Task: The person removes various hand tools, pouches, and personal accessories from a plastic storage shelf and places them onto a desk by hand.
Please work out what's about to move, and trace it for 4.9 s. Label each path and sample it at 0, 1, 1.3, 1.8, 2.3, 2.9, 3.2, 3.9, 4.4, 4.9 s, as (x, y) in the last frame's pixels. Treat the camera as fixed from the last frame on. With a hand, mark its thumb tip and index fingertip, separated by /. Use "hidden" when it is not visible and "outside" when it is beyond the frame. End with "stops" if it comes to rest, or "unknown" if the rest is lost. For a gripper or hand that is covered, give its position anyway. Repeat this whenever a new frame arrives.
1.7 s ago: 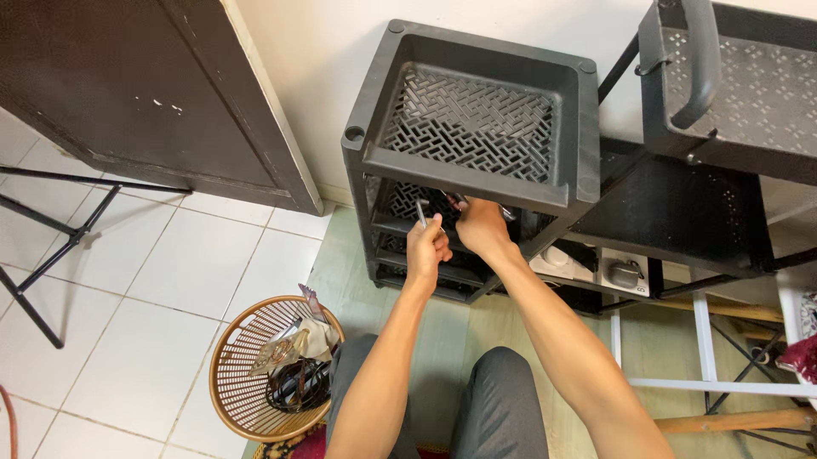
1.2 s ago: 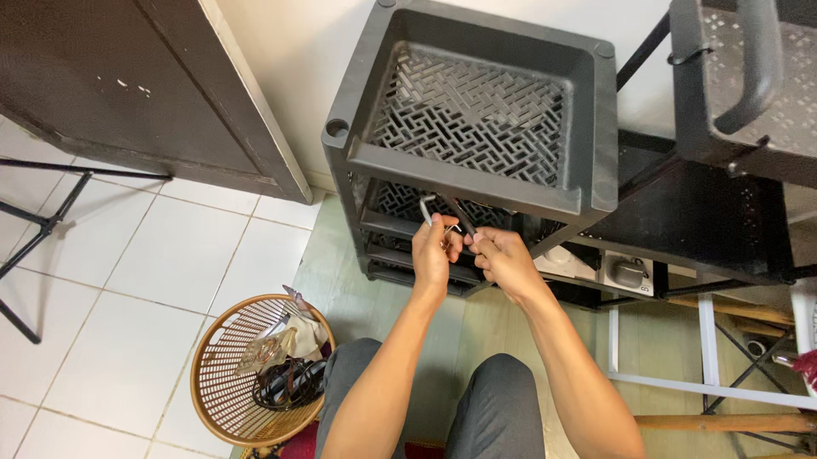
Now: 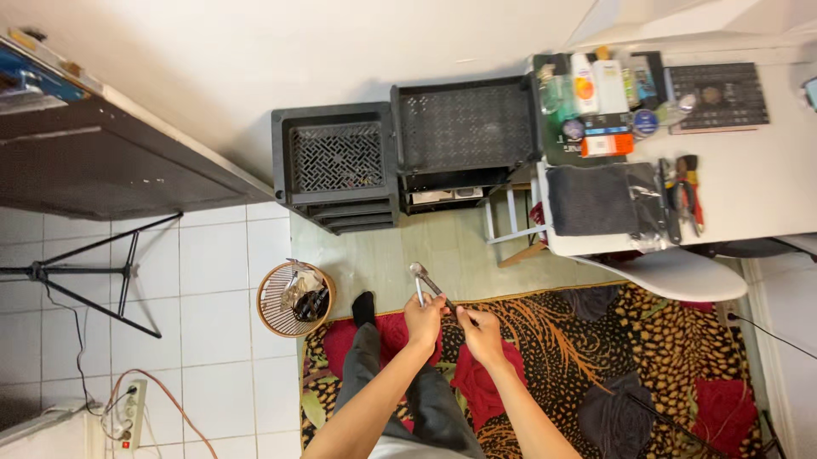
silver L-shaped hex keys: (420, 295) (548, 249) (573, 231) (605, 206) (626, 201) (648, 199) (659, 200) (662, 190) (659, 188) (676, 189)
claw hammer with dark handle: (437, 289) (614, 264) (661, 233) (683, 188) (682, 178) (675, 176) stops
left hand: (438, 291)/(430, 302) (562, 249)/(562, 249) (590, 225)/(595, 240) (646, 207)/(637, 199) (672, 197)/(667, 197) (690, 198)/(680, 201) (687, 198)/(676, 203) (702, 211)/(690, 213) (709, 227)/(693, 228) (683, 235)/(670, 234)
right hand: (459, 305)/(464, 320) (627, 291)/(627, 290) (674, 255)/(680, 254) (709, 208)/(711, 207) (712, 194)/(713, 192) (717, 222)/(707, 192) (699, 211)/(697, 208) (687, 196)/(689, 190) (686, 203)/(696, 183) (692, 207)/(715, 180)

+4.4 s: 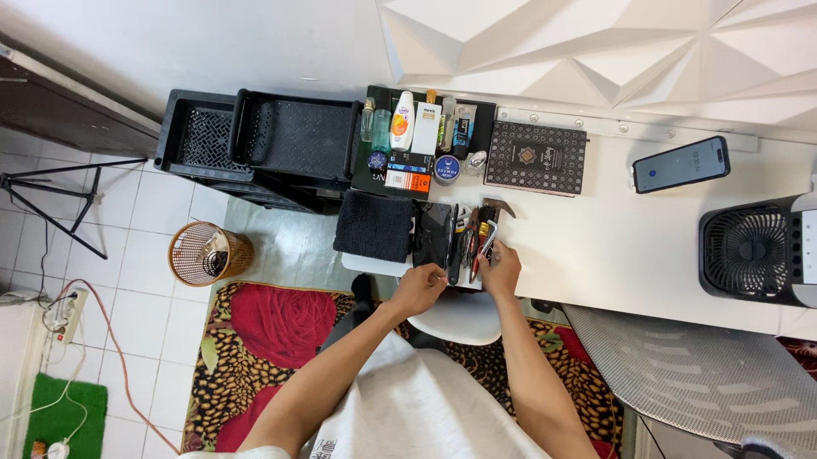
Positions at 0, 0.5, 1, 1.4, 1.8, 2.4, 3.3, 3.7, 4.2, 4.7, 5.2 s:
silver L-shaped hex keys: (488, 241) (482, 246) (467, 244) stops
left hand: (446, 281)/(442, 279) (410, 282)/(410, 279) (259, 281)/(248, 263) (227, 288)/(217, 276) (199, 247)/(190, 241) (185, 238)/(180, 223) (251, 220)/(246, 213) (262, 213)/(267, 210) (240, 203)/(250, 207) (240, 206)/(248, 210) (234, 213)/(240, 219)
right hand: (480, 258)/(494, 242) (464, 262)/(486, 242) (315, 265)/(325, 234) (265, 276)/(273, 244) (215, 248)/(218, 217) (209, 235)/(221, 213) (284, 205)/(290, 202) (274, 198)/(279, 196) (242, 211)/(241, 206) (273, 180)/(272, 174) (260, 189)/(261, 187)

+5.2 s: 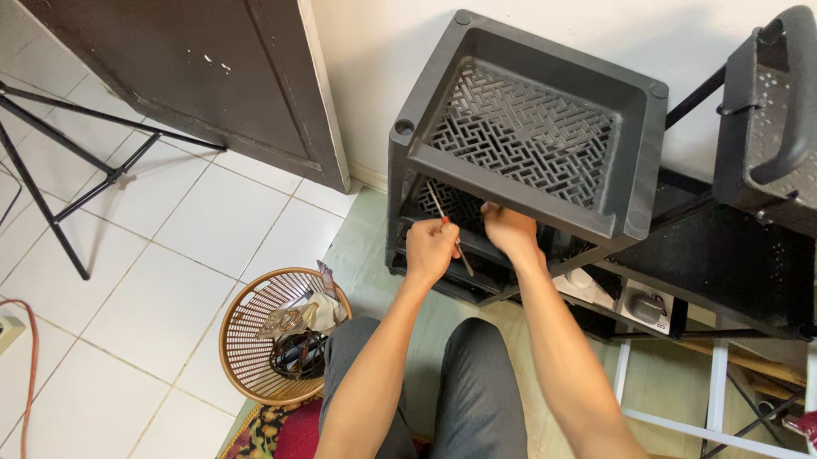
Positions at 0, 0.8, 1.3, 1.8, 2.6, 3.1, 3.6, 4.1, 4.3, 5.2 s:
thin screwdriver with red collar: (447, 223) (455, 271) (516, 334) outside hidden hidden outside outside outside outside
open-end steel wrench: hidden (481, 259) (605, 338) outside hidden hidden outside outside outside hidden
left hand: (454, 227)/(456, 244) (460, 275)/(450, 289) (521, 344)/(520, 379) outside unknown
right hand: (494, 202)/(491, 200) (473, 275)/(476, 264) (597, 375)/(600, 356) outside unknown

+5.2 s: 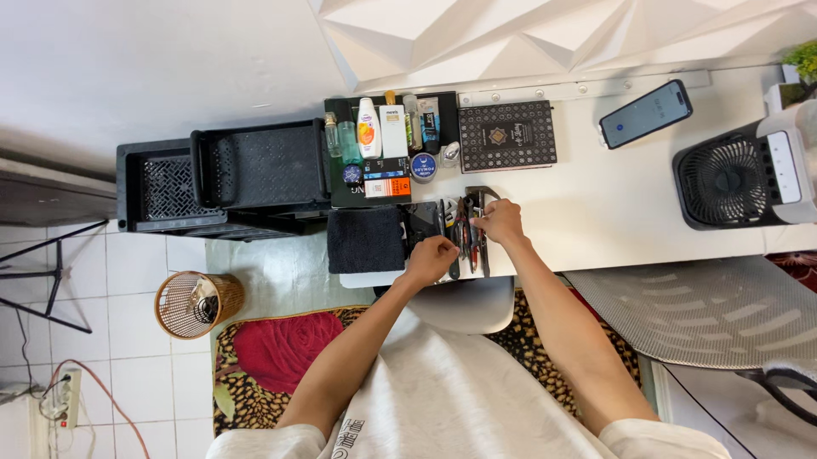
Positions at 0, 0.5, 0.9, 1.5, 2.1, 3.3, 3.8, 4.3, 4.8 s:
left hand: (457, 250)/(451, 253) (432, 249)/(426, 251) (441, 248)/(435, 249) (390, 280)/(373, 268) (231, 382)/(218, 375) (148, 318)/(151, 316) (199, 263)/(199, 260) (227, 245)/(228, 243) (208, 231)/(218, 226)
right hand: (472, 222)/(486, 217) (473, 226)/(486, 216) (473, 222)/(482, 216) (400, 250)/(401, 228) (249, 359)/(249, 345) (193, 301)/(197, 293) (220, 249)/(220, 239) (243, 219)/(247, 214) (210, 229)/(214, 224)

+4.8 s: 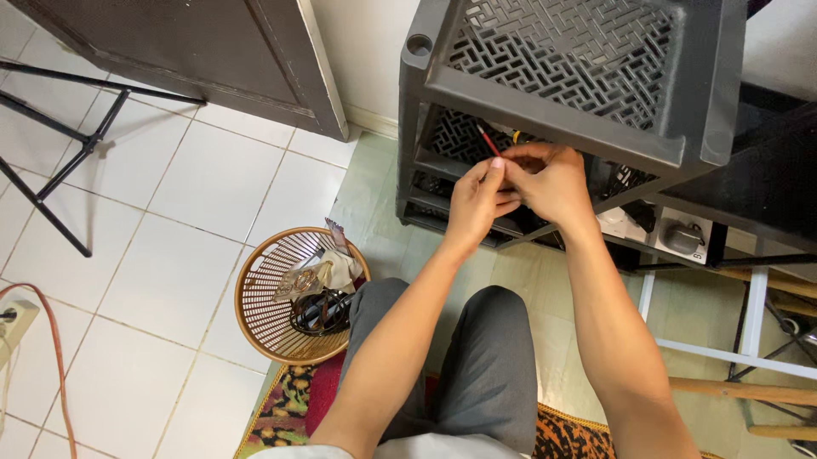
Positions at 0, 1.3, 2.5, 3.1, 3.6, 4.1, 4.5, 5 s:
small red tester screwdriver: (493, 148) (461, 176) (470, 197) (482, 318) outside hidden hidden hidden
yellow and black pliers: (517, 136) (519, 143) (489, 190) (499, 291) outside hidden hidden hidden
black-handled screwdriver: hidden hidden (511, 216) (563, 335) hidden hidden hidden hidden
left hand: (499, 157)/(507, 158) (459, 155)/(474, 163) (491, 190)/(491, 206) (521, 315)/(499, 313) outside unknown
right hand: (502, 156)/(508, 150) (512, 155)/(531, 135) (504, 188)/(510, 189) (511, 333)/(537, 350) unknown

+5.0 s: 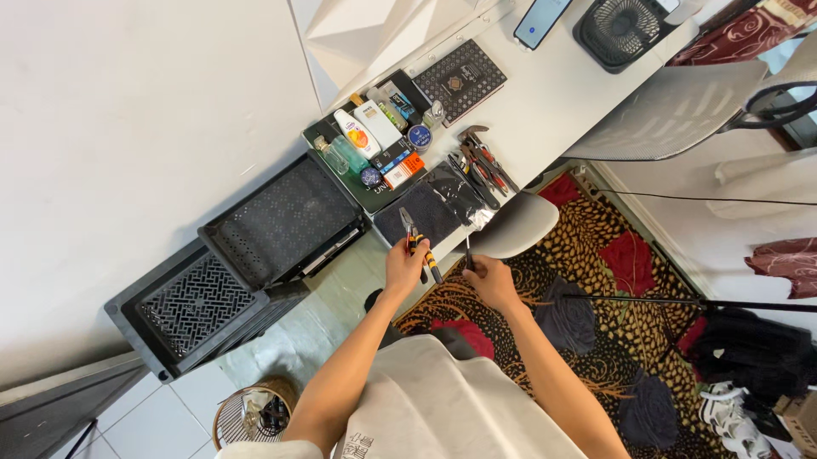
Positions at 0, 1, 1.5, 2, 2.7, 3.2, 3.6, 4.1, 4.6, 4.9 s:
small red tester screwdriver: (410, 245) (438, 206) (460, 181) (451, 178) (445, 177) (479, 156) (493, 146) (495, 139) (492, 131) (492, 131)
yellow and black pliers: (416, 240) (449, 187) (473, 159) (506, 132) (490, 143) (501, 135) stops
black-handled screwdriver: (468, 258) (474, 142) (491, 132) (491, 132) (491, 132) hidden hidden hidden hidden hidden
left hand: (426, 243)/(424, 253) (461, 181)/(459, 197) (486, 158)/(476, 175) (475, 160)/(470, 173) (457, 166)/(460, 168) (490, 146)/(486, 151) (494, 152)/(489, 158) (487, 163)/(482, 169) (477, 169)/(472, 173) (438, 220)/(436, 222)
right hand: (465, 273)/(467, 264) (474, 161)/(477, 154) (497, 171)/(486, 168) (522, 138)/(517, 142) (509, 146)/(504, 142) (501, 157)/(499, 155) (504, 144)/(505, 142) (508, 137)/(508, 132) (487, 156)/(483, 138) (459, 221)/(446, 197)

